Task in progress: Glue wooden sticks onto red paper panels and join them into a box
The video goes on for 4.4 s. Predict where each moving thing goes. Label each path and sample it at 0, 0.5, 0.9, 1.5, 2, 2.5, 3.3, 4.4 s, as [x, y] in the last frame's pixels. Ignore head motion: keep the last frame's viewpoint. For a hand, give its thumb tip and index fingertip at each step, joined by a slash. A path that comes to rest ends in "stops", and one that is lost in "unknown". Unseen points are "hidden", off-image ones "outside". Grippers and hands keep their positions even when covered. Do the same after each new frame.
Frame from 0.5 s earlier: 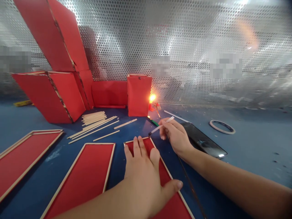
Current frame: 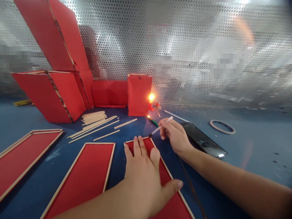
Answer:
translucent glue stick with burnt tip: [161, 127] [161, 126] [159, 126] [161, 126] [165, 129] [163, 137] [159, 138] [159, 138]
right hand: [161, 121]/[160, 126] [160, 122]/[160, 127] [158, 122]/[158, 127] [160, 121]/[160, 126] [172, 116]/[163, 129] [161, 140]/[158, 136] [161, 137]/[158, 138] [162, 139]/[155, 139]

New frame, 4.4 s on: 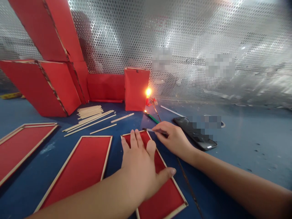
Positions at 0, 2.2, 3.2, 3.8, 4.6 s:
translucent glue stick with burnt tip: [156, 131] [158, 157] [173, 165] [171, 167] [160, 176]
red paper panel with wooden stick frame: [147, 166] hidden [148, 163] [143, 159] [142, 155]
right hand: [158, 132]/[152, 132] [167, 157]/[153, 159] [174, 166]/[168, 162] [171, 165]/[166, 164] [148, 179]/[155, 182]

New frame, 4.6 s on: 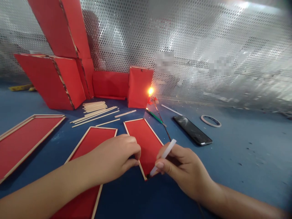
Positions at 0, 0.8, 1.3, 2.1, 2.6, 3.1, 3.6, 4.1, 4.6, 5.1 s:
translucent glue stick with burnt tip: [162, 158] [160, 159] [160, 161] [173, 166] [172, 175] [170, 172] [168, 172] [165, 175] [165, 178] [162, 178]
right hand: [152, 159]/[157, 164] [147, 161]/[154, 166] [147, 163]/[152, 170] [169, 172]/[171, 177] [180, 170]/[174, 184] [174, 175]/[164, 174] [170, 173]/[163, 177] [169, 175]/[161, 180] [167, 178]/[160, 180] [166, 178]/[157, 182]

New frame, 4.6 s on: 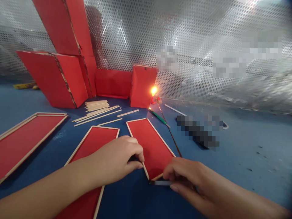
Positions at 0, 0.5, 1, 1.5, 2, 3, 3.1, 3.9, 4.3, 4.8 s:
translucent glue stick with burnt tip: [170, 184] [166, 184] [166, 182] [166, 178] [167, 177] [165, 174] [165, 174] [166, 168] [165, 180] [168, 191]
right hand: [172, 184]/[164, 186] [170, 184]/[160, 188] [170, 181]/[159, 186] [167, 177]/[159, 183] [168, 177]/[155, 181] [170, 178]/[153, 180] [170, 179]/[154, 181] [173, 172]/[159, 177] [172, 185]/[151, 188] [180, 189]/[161, 200]

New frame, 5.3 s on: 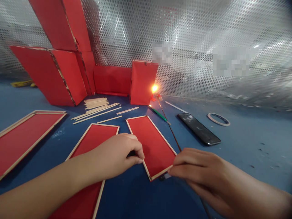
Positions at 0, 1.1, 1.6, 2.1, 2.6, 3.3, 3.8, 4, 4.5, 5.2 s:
translucent glue stick with burnt tip: [173, 174] [181, 151] [186, 150] [189, 142] [187, 149] [180, 150] [188, 143] [188, 143] [188, 142] [187, 138]
red paper panel with wooden stick frame: [149, 143] [149, 143] [150, 143] [147, 141] [142, 139] stops
left hand: [140, 159]/[140, 164] [140, 159]/[141, 164] [163, 161]/[174, 155] [158, 146]/[144, 135] [163, 151]/[150, 139] [169, 162]/[151, 149] [146, 135]/[146, 134] [139, 136]/[140, 138] [131, 128]/[130, 134] [140, 130]/[143, 128]
right hand: [180, 176]/[167, 189] [178, 153]/[168, 154] [182, 151]/[176, 156] [185, 145]/[176, 145] [183, 149]/[175, 160] [177, 150]/[173, 166] [185, 138]/[174, 148] [185, 138]/[174, 148] [187, 137]/[175, 147] [188, 135]/[174, 144]

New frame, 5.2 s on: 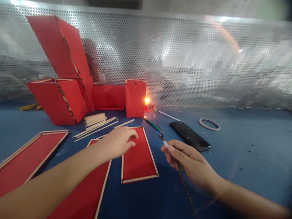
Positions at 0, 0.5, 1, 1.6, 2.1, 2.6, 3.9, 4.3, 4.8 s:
translucent glue stick with burnt tip: [168, 147] [175, 140] [174, 138] [172, 139] [173, 137] [176, 134] [181, 124] [172, 108] [164, 105]
red paper panel with wooden stick frame: [136, 152] [136, 152] [136, 152] [136, 152] [136, 152] [139, 154] [143, 155] stops
left hand: [133, 142]/[136, 140] [137, 147]/[135, 143] [136, 136]/[136, 139] [143, 129]/[145, 126] [142, 119]/[146, 117] [146, 105]/[149, 104] [145, 104]/[143, 104] [145, 106]/[145, 105] [148, 105]/[145, 104]
right hand: [166, 145]/[161, 153] [172, 137]/[167, 145] [173, 135]/[168, 143] [168, 137]/[165, 148] [169, 136]/[161, 140] [173, 133]/[165, 139] [174, 125]/[166, 129] [168, 106]/[169, 116] [148, 104]/[144, 108]

